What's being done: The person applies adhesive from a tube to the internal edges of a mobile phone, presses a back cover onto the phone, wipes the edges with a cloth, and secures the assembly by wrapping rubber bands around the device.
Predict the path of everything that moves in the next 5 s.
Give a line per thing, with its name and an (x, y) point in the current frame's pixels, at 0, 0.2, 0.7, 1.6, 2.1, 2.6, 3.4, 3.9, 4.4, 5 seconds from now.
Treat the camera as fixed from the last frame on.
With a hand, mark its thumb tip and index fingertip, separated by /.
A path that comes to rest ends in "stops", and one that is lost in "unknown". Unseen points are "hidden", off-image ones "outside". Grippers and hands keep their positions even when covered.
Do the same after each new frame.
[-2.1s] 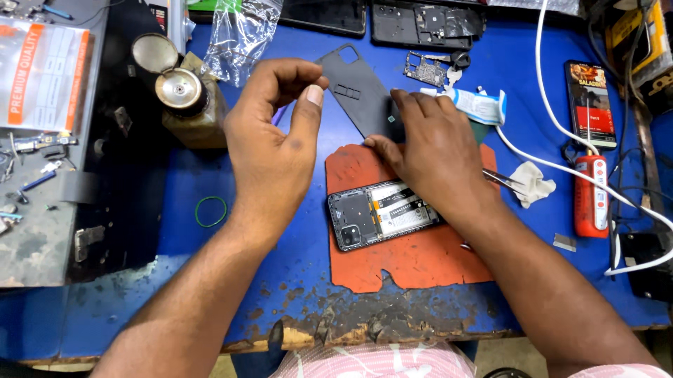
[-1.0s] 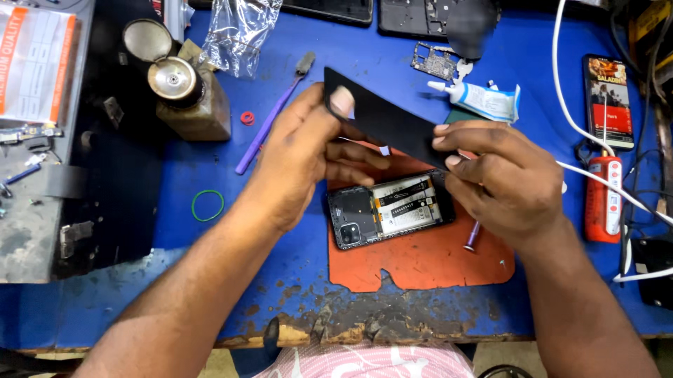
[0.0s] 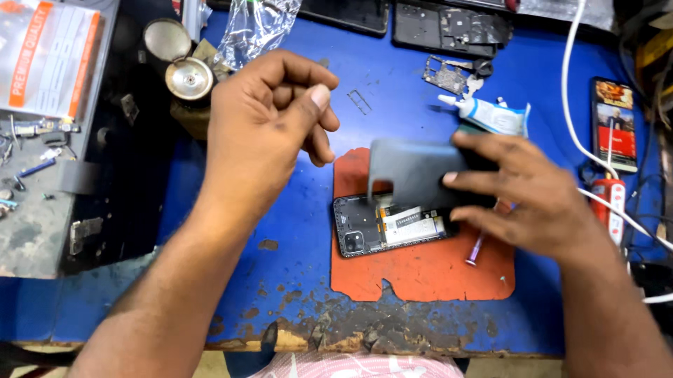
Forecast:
black phone back cover: (431, 174) (398, 215) (387, 223) (382, 222) (384, 221) (385, 221) (390, 217) (394, 215) (397, 212) (410, 216)
black Samsung phone: (394, 220) (394, 220) (394, 220) (381, 221) (384, 219) (385, 218) (392, 214) (397, 212) (400, 209) (415, 210)
left hand: (324, 89)/(332, 84) (322, 93)/(328, 92) (346, 129)/(347, 126) (356, 230)/(361, 193) (361, 229)/(360, 190) (341, 224)/(339, 179) (355, 221)/(346, 174) (370, 237)/(367, 179) (377, 248)/(376, 180) (389, 236)/(375, 203)
right hand: (453, 217)/(448, 178) (436, 250)/(419, 216) (423, 261)/(402, 225) (419, 261)/(401, 225) (422, 254)/(405, 227) (426, 253)/(406, 231) (452, 218)/(447, 199) (461, 249)/(432, 222) (430, 228)/(435, 192) (434, 235)/(436, 169)

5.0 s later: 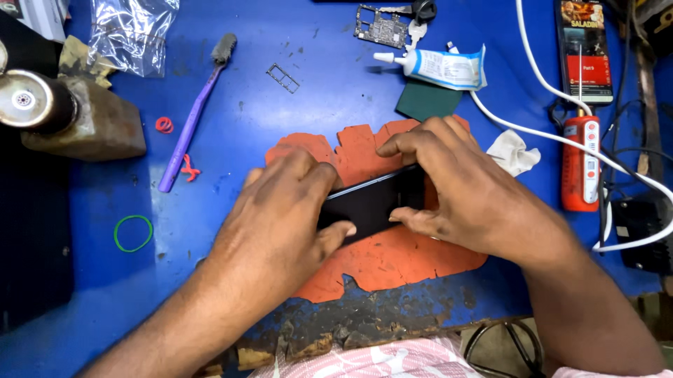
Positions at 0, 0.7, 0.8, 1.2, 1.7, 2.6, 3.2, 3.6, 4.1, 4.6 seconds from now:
black phone back cover: (366, 207) (356, 194) (356, 196) (353, 197) (350, 198) (371, 158) (347, 237) (364, 252) (344, 229) (303, 186)
black Samsung phone: (366, 204) (352, 191) (351, 193) (315, 196) (348, 194) (369, 158) (345, 229) (361, 240) (344, 224) (300, 183)
small white cloth: (513, 153) (536, 138) (511, 128) (334, 198) (390, 179) (439, 163) (420, 187) (411, 175) (406, 166) (359, 216)
left hand: (346, 232)/(325, 198) (331, 207)/(319, 189) (332, 207)/(320, 188) (323, 206)/(322, 192) (332, 210)/(330, 185) (345, 177)/(340, 161) (372, 207)/(356, 194) (393, 215)/(383, 192) (368, 191)/(351, 182) (301, 143)/(279, 134)
right hand: (397, 222)/(388, 150) (537, 134)/(544, 124) (517, 125)/(531, 121) (347, 218)/(331, 199) (393, 184)/(393, 173) (442, 152)/(429, 144) (403, 201)/(394, 178) (406, 177)/(423, 151) (404, 165)/(415, 151) (361, 207)/(370, 206)

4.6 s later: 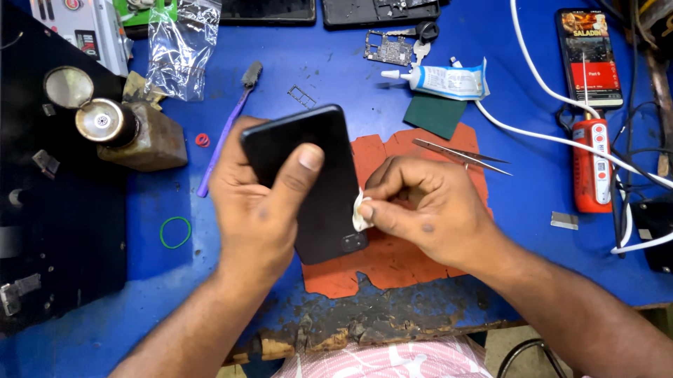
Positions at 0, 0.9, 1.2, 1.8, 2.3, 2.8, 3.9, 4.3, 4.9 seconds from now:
black phone back cover: (313, 187) (258, 159) (266, 157) (367, 196) (353, 226) (342, 235) (327, 227) (260, 169) (255, 179)
black Samsung phone: (311, 185) (258, 159) (266, 157) (367, 194) (353, 224) (342, 233) (327, 225) (260, 169) (255, 179)
small white cloth: (361, 211) (366, 217) (374, 219) (393, 223) (393, 223) (393, 223) (377, 221) (373, 220) (382, 218)
left hand: (310, 151)/(293, 145) (216, 110)/(210, 100) (227, 113)/(220, 104) (334, 200)/(334, 183) (373, 211)/(367, 200) (378, 220)/(370, 205) (349, 205)/(347, 176) (276, 127)/(269, 102) (235, 119)/(250, 82)
right hand: (369, 209)/(377, 208) (377, 218)/(373, 207) (365, 234)/(352, 191) (424, 173)/(427, 155) (408, 200)/(393, 181) (403, 201)/(389, 184) (393, 199)/(396, 195) (377, 205)/(380, 197) (308, 95)/(293, 72)

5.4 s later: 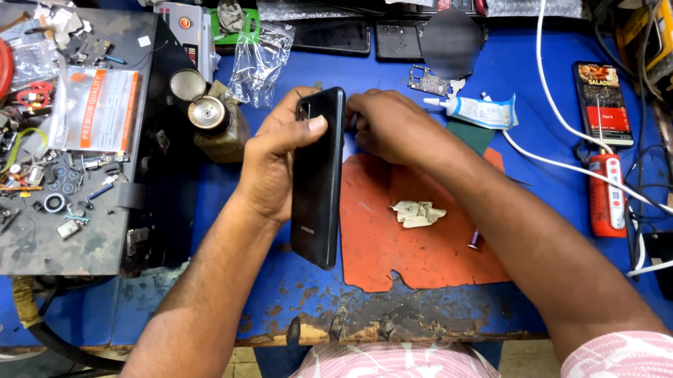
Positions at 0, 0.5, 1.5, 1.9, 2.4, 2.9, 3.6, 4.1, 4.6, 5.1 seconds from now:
black phone back cover: (316, 178) (357, 226) (360, 208) (363, 200) (366, 196) (352, 177) hidden hidden hidden hidden
black Samsung phone: (319, 178) (360, 226) (361, 207) (363, 199) (364, 196) (350, 177) (369, 172) (370, 150) (211, 116) (173, 114)
black SIM card tray: hidden (434, 147) (417, 161) (411, 156) (407, 158) hidden hidden hidden hidden hidden
left hand: (317, 124)/(329, 101) (385, 156)/(392, 169) (368, 146)/(360, 142) (367, 144)/(347, 134) (366, 145)/(342, 139) (343, 128)/(320, 127) (345, 156)/(335, 127) (341, 130)/(320, 105) (224, 106)/(229, 76) (178, 79)/(184, 77)
right hand: (359, 138)/(351, 117) (447, 139)/(451, 120) (434, 167)/(449, 154) (425, 166)/(433, 150) (412, 176)/(423, 159) (383, 195)/(387, 137) (409, 175)/(383, 157) (392, 184)/(385, 140) (379, 177)/(367, 150) (277, 152)/(265, 140)

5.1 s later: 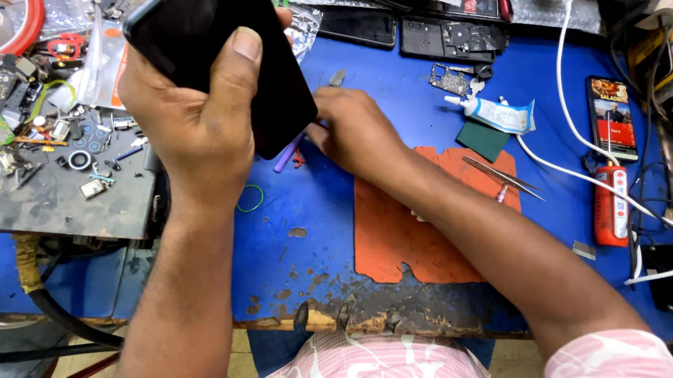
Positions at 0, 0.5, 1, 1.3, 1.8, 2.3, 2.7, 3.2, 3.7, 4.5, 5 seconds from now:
black phone back cover: hidden hidden hidden hidden hidden hidden (380, 149) hidden hidden (348, 140) (348, 142)
black Samsung phone: (231, 65) (279, 89) (398, 188) (389, 185) (414, 193) (421, 158) (380, 149) (381, 142) (373, 158) (348, 140) (348, 142)
red rubber band: hidden (338, 88) (422, 122) (482, 147) (440, 166) (426, 160) (374, 150) (377, 108) (372, 168) (368, 165) (355, 127)
left hand: (243, 29)/(247, 29) (295, 65)/(301, 48) (418, 176)/(428, 149) (409, 176)/(415, 151) (430, 176)/(409, 156) (416, 185)/(415, 108) (383, 164)/(406, 97) (412, 147)/(380, 109) (366, 119)/(381, 84) (354, 129)/(363, 103) (338, 117)/(356, 71)
right hand: (304, 130)/(293, 116) (349, 96)/(348, 96) (452, 147)/(445, 150) (515, 141)/(500, 158) (433, 188)/(435, 161) (415, 198)/(440, 142) (418, 180)/(420, 165) (389, 208)/(405, 179) (404, 199)/(401, 185) (416, 198)/(430, 194) (417, 209)/(418, 199)

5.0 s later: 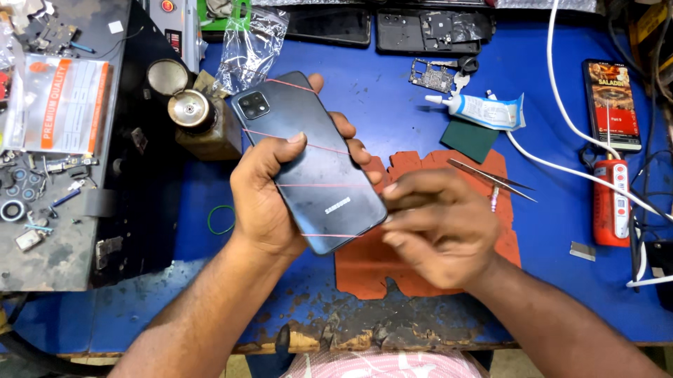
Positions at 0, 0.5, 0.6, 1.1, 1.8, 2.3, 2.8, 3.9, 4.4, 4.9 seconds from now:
black Samsung phone: (309, 163) (351, 160) (387, 138) (310, 179) (123, 103) (376, 197) (375, 198) (374, 199) (370, 205) (350, 191)
red rubber band: (313, 149) (324, 111) (387, 138) (323, 182) (126, 81) (396, 189) (393, 189) (393, 189) (392, 186) hidden
red rubber band: (272, 172) (272, 172) (272, 172) (271, 174) (270, 176) (417, 164) (422, 178) (424, 174) (475, 167) (435, 203)
left hand: (290, 140)/(316, 78) (386, 165)/(337, 111) (390, 170)/(337, 95) (314, 141)/(339, 91) (161, 90)/(118, 32) (382, 213)/(411, 180) (385, 215)/(421, 180) (385, 213)/(417, 182) (386, 210)/(410, 172) (393, 214)/(375, 110)
right hand: (392, 232)/(394, 221) (375, 214)/(377, 148) (394, 186)/(397, 131) (366, 219)/(350, 179) (270, 186)/(279, 176) (429, 170)/(428, 167) (442, 170)/(436, 177) (434, 177)/(430, 167) (500, 170)/(483, 159) (443, 243)/(420, 156)

